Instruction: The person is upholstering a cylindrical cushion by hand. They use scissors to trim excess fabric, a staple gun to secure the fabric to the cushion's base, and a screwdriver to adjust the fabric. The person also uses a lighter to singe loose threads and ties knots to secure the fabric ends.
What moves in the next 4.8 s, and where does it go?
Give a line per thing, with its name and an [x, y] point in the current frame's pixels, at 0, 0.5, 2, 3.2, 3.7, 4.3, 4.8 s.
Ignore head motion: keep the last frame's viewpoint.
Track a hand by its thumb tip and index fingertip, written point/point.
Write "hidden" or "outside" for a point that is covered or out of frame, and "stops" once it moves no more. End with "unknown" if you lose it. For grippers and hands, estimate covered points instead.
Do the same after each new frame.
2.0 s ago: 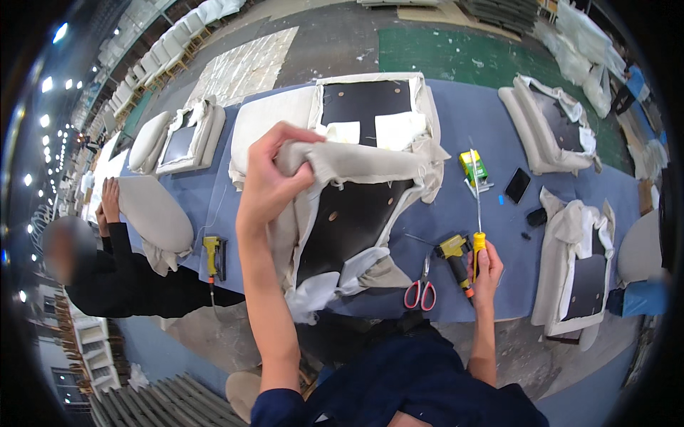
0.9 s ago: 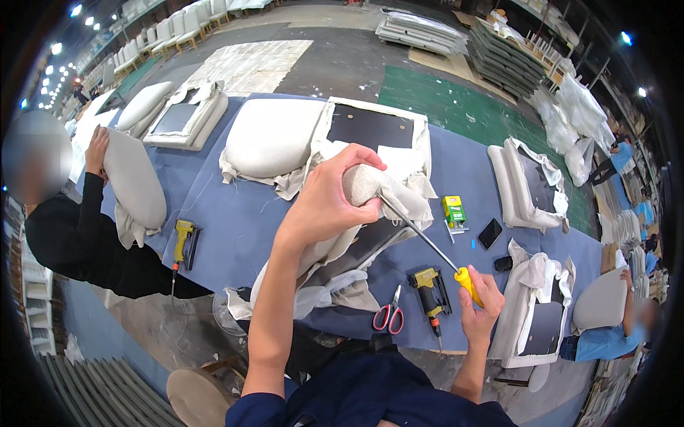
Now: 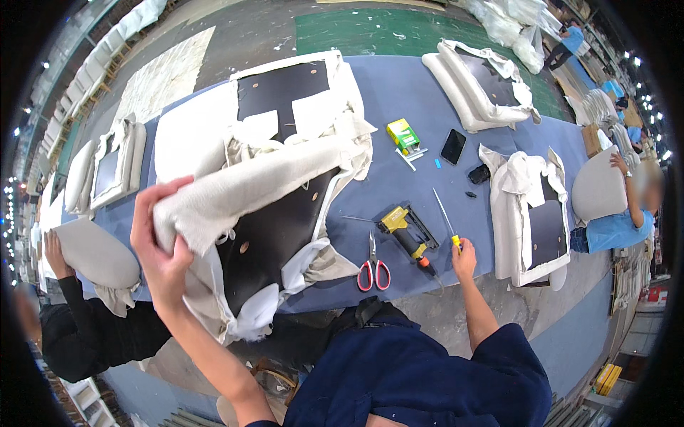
beige fabric cushion with black base: [262, 230] [296, 205] [341, 212] [259, 325] [282, 297] [269, 296] [282, 293]
small blue piece: [437, 163] [436, 156] [432, 176] [215, 364] [230, 359] [289, 335] [320, 313]
left hand: [182, 238]/[171, 194] [228, 298]/[185, 257] [277, 312]/[243, 264] [293, 328]/[268, 279] [324, 314]/[279, 241] [351, 321]/[328, 255] [348, 311]/[335, 248]
right hand: [455, 242]/[459, 237] [438, 169]/[442, 165] [418, 176]/[422, 177] [292, 281]/[286, 258] [332, 303]/[307, 275] [355, 302]/[344, 283] [367, 287]/[354, 263]

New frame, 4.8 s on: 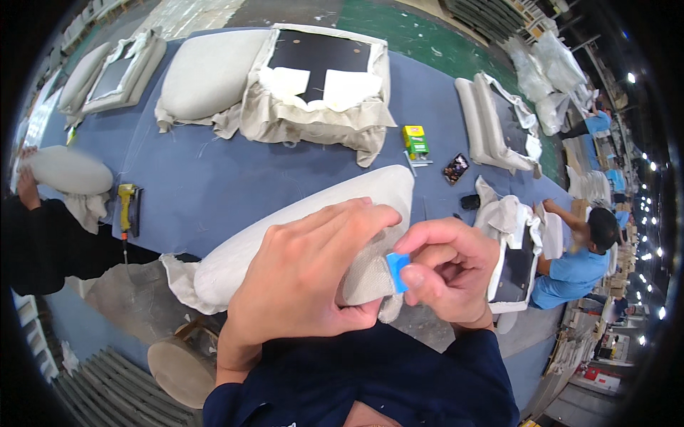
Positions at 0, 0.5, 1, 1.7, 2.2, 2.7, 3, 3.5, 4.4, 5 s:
beige fabric cushion with black base: [305, 246] [275, 172] [269, 158] [246, 176] [237, 194] [236, 170] [245, 165] [247, 172] [290, 260] [260, 288]
small blue piece: [398, 271] [365, 231] [366, 238] stops
tuft of white stuffing: hidden hidden hidden hidden hidden hidden hidden hidden [242, 145] [226, 189]
left hand: [364, 284]/[388, 215] [243, 179]/[214, 127] [218, 179]/[182, 148] [239, 220]/[194, 192] [239, 215]/[195, 192] [206, 191]/[173, 158] [208, 189]/[171, 160] [220, 189]/[178, 158] [301, 285]/[265, 227] [202, 189]/[176, 164]
right hand: [404, 263]/[402, 235] [369, 227]/[368, 225] [370, 241]/[371, 233] [272, 146]/[289, 129] [271, 140]/[280, 144] [298, 248]/[293, 246] [253, 272]/[250, 261] [228, 277]/[240, 273] [245, 134]/[237, 139] [232, 191]/[222, 181]

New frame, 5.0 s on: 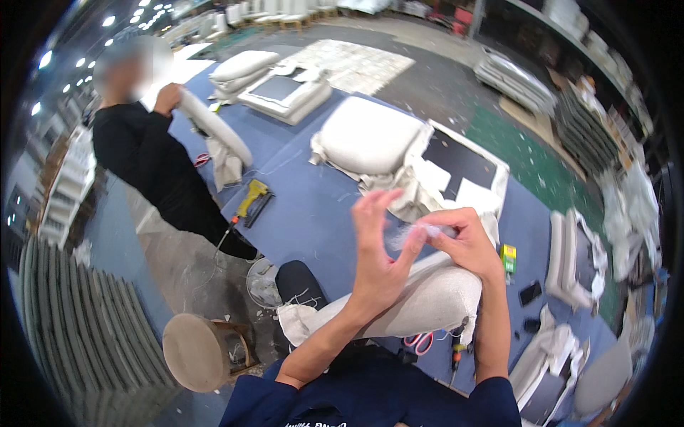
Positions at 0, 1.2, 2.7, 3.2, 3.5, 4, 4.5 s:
beige fabric cushion with black base: [406, 304] [396, 274] [426, 240] [417, 240] [424, 246] [429, 240] [439, 244]
tuft of white stuffing: [419, 233] [418, 157] hidden [403, 204] [406, 212] [402, 227] [404, 238]
thin metal tucking rod: hidden hidden [431, 285] [447, 266] [418, 243] [402, 242] [400, 254]
left hand: [419, 224]/[405, 201] [448, 226]/[458, 215] [407, 179]/[405, 177] [413, 187]/[406, 182] [414, 194]/[407, 190] [409, 201]/[401, 202] [418, 215]/[405, 215]
right hand: [425, 236]/[416, 227] [412, 154]/[407, 161] [441, 291]/[441, 288] [468, 276]/[469, 263] [448, 257]/[451, 245] [428, 249]/[437, 250] [434, 266]/[442, 269]

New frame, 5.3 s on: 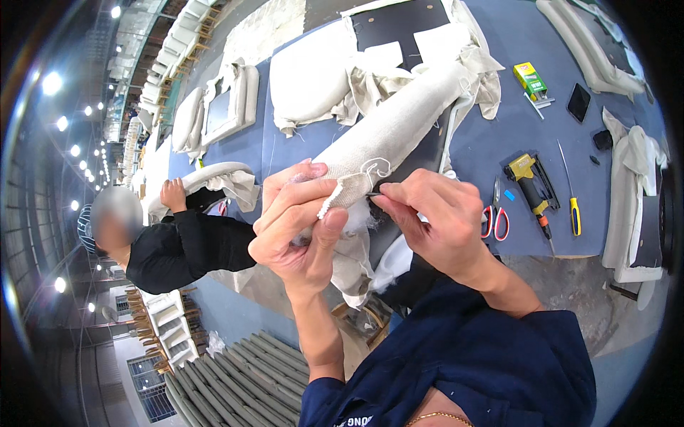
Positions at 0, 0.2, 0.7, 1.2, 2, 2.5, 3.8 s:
beige fabric cushion with black base: [379, 176] [380, 177] [378, 179] [405, 195] [424, 205] [438, 215] [473, 213]
tuft of white stuffing: [358, 216] [358, 211] [361, 211] [327, 227] hidden hidden hidden
thin metal tucking rod: [376, 194] [390, 194] [394, 199] hidden hidden hidden hidden
left hand: [353, 207]/[336, 201] [349, 193]/[336, 191] [349, 192]/[339, 192] [403, 258]/[371, 208] [470, 286]/[468, 216] [500, 315]/[495, 249] [529, 320]/[531, 254]
right hand: [380, 201]/[396, 199] [405, 200]/[415, 196] [404, 204]/[421, 203] [457, 227]/[462, 213] [503, 262]/[511, 246] [536, 304]/[548, 293] [545, 317]/[563, 309]

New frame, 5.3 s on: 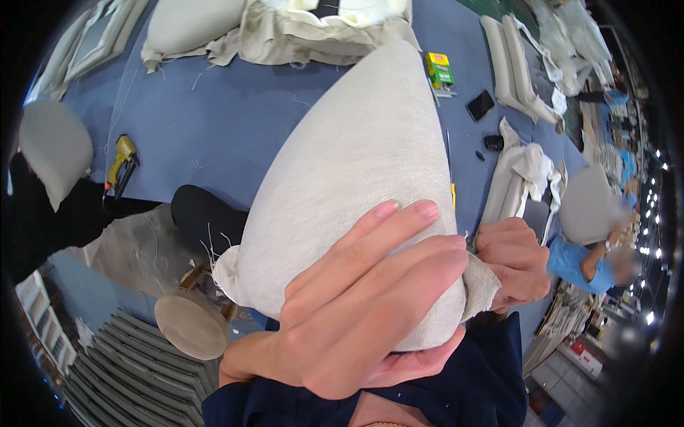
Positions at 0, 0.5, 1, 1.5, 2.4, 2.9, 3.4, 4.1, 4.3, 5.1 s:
beige fabric cushion with black base: [353, 208] [253, 198] [198, 216] [225, 285] [158, 207] [158, 199] [222, 129] [163, 152] [164, 154] [166, 197]
tuft of white stuffing: hidden hidden hidden hidden [115, 58] [128, 62] [129, 50] hidden [125, 123] hidden
thin metal tucking rod: hidden hidden hidden [165, 19] [110, 49] [116, 54] [118, 43] hidden [170, 73] [227, 111]
left hand: [435, 315]/[452, 246] [383, 264]/[347, 220] [321, 243]/[234, 184] [247, 184]/[255, 136] [158, 143]/[83, 158] [133, 139]/[111, 148] [143, 152]/[89, 161] [81, 143]/[87, 149] [83, 131]/[94, 137] [110, 129]/[136, 132]
right hand: [455, 279]/[464, 266] [425, 235]/[434, 219] [411, 185]/[421, 173] [175, 25]/[204, 31] [120, 66]/[126, 64] [132, 62]/[133, 57] [134, 51]/[127, 43] unknown

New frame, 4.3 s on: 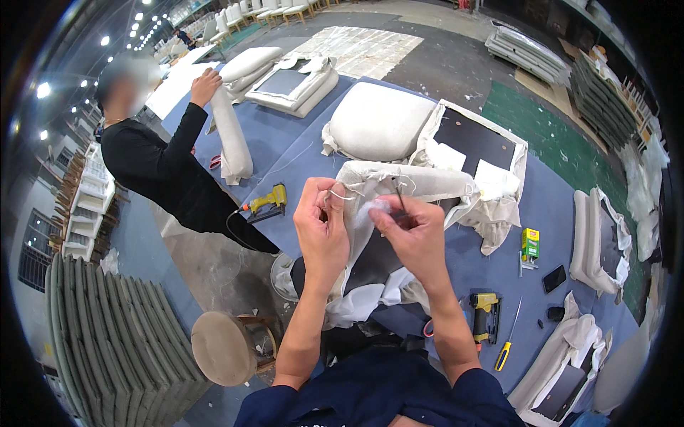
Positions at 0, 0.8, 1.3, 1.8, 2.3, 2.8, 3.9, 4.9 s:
beige fabric cushion with black base: [379, 235] [369, 255] [366, 256] [382, 232] [393, 236] [391, 248] [395, 268] [417, 266]
thin metal tucking rod: [402, 200] [416, 234] [396, 242] [376, 250] [383, 266] [412, 292] [466, 303] hidden
left hand: [340, 187]/[339, 193] [367, 204]/[369, 213] [376, 220]/[375, 227] [335, 206]/[338, 218] [356, 236]/[351, 242] [396, 265]/[391, 267] [446, 274]/[457, 255] [467, 293]/[480, 272]
right hand: [374, 211]/[375, 200] [384, 242]/[378, 222] [402, 253]/[398, 232] [388, 268]/[387, 257] [383, 273]/[379, 262] [409, 296]/[403, 292] [446, 303]/[452, 312] [458, 320]/[460, 320]

